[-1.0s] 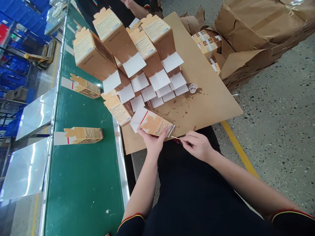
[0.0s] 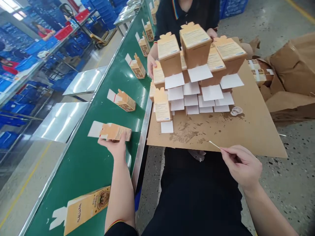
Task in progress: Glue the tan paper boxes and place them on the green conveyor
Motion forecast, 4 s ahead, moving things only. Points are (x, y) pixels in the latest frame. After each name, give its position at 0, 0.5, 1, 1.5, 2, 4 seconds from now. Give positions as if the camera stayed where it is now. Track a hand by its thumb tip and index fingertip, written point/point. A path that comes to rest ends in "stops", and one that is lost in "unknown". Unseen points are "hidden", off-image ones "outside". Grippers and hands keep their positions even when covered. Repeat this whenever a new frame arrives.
cotton swab: (216, 146) (213, 144) (202, 143) (189, 149) (213, 154) (242, 111)
tan paper box: (113, 132) (135, 81) stops
tan paper box: (162, 107) (162, 107) (175, 127) (184, 130) (190, 134) (130, 91)
left hand: (129, 130)/(106, 131) (147, 120)/(146, 117) (176, 135)/(165, 123) (185, 139)/(168, 127) (189, 143)/(173, 134) (155, 131)/(153, 125)
right hand: (222, 149)/(221, 154) (220, 147)/(218, 152) (208, 148)/(203, 152) (195, 151)/(193, 156) (218, 158)/(213, 161) (247, 114)/(245, 119)

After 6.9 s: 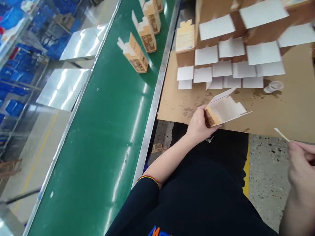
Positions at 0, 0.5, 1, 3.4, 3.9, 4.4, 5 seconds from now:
cotton swab: hidden hidden (245, 124) hidden (233, 138) (215, 172) (224, 132)
tan paper box: (224, 110) (105, 130) (117, 105) (136, 57) stops
tan paper box: (157, 147) (157, 147) (157, 147) hidden hidden outside (200, 107)
left hand: (219, 126)/(208, 107) (129, 131)/(107, 129) (133, 115)/(112, 111) unknown

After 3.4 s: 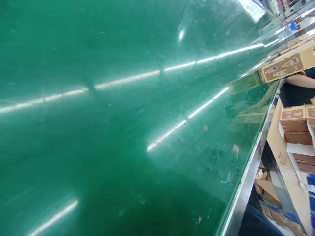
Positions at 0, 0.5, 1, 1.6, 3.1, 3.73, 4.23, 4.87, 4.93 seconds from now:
cotton swab: hidden (266, 202) outside outside (289, 182) (257, 169) (274, 184) (285, 197) (284, 196)

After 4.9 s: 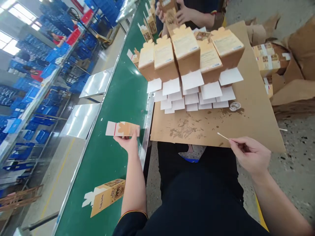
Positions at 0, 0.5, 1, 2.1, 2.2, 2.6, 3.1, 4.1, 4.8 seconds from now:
cotton swab: (223, 136) (237, 134) (245, 137) (190, 135) (187, 136) (192, 142) (200, 144) (210, 142) (227, 142)
tan paper box: (125, 129) (142, 56) stops
tan paper box: (147, 60) (147, 60) (145, 58) (163, 123) (164, 123) (170, 128) (174, 130) (132, 104) (140, 70)
left hand: (138, 127)/(120, 129) (103, 103)/(99, 97) (144, 57)/(143, 59) (171, 128)/(162, 121) (171, 129)/(162, 122) (180, 135)/(164, 127) (182, 136)/(167, 131) (145, 108)/(130, 106) (154, 70)/(151, 74)
right hand: (229, 140)/(228, 143) (242, 138)/(241, 140) (249, 142)/(248, 145) (195, 138)/(194, 144) (190, 139)/(190, 146) (197, 145)/(197, 152) (206, 147)/(203, 153) (215, 145)/(214, 151) (232, 146)/(230, 149)

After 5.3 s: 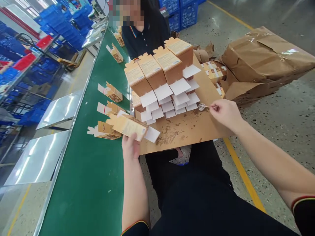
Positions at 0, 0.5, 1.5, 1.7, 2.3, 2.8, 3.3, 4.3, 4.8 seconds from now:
cotton swab: (208, 107) (202, 110) (182, 144) (181, 145) (196, 134) (200, 132) (208, 107) (170, 145) (179, 146)
tan paper box: (127, 126) (145, 133) (157, 134) (157, 134) (97, 155) stops
tan paper box: (136, 100) (136, 100) (136, 100) (136, 100) (136, 100) (137, 99) (136, 135) (144, 136) (153, 139)
left hand: (135, 131)/(131, 123) (154, 137)/(142, 133) (167, 140)/(151, 137) (166, 141)/(151, 138) (111, 161)/(83, 174) (139, 98)/(139, 99) (140, 139)/(135, 130) (156, 139)/(144, 135) (165, 143)/(148, 141)
right hand: (209, 108)/(212, 112) (202, 113)/(203, 116) (187, 145)/(188, 151) (186, 145)/(188, 151) (201, 136)/(201, 140) (205, 134)/(205, 138) (212, 109)/(212, 113) (173, 145)/(176, 152) (183, 147)/(185, 153)

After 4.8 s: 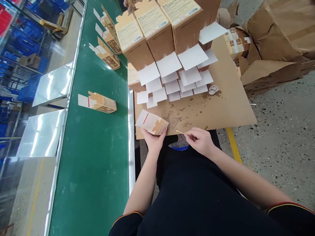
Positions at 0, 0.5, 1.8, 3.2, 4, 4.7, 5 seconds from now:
cotton swab: (181, 132) (187, 130) (219, 90) (177, 135) (188, 131) (189, 126) (193, 126)
tan paper box: (154, 123) (130, 129) (96, 100) stops
tan paper box: (133, 75) (133, 75) (117, 94) (155, 125) (103, 140) (101, 127) (101, 127)
tan paper box: hidden hidden (129, 76) (129, 76) (129, 76) (135, 75) (118, 91)
left hand: (166, 128)/(148, 125) (147, 128)/(125, 128) (127, 100)/(125, 97) (167, 130)/(148, 126) (120, 137)/(99, 144) (138, 73)/(138, 77) (131, 98)/(129, 96)
right hand: (185, 134)/(186, 140) (192, 132)/(191, 137) (221, 91)/(223, 96) (183, 137)/(183, 144) (193, 132)/(192, 137) (194, 128)/(193, 132) (197, 128)/(196, 132)

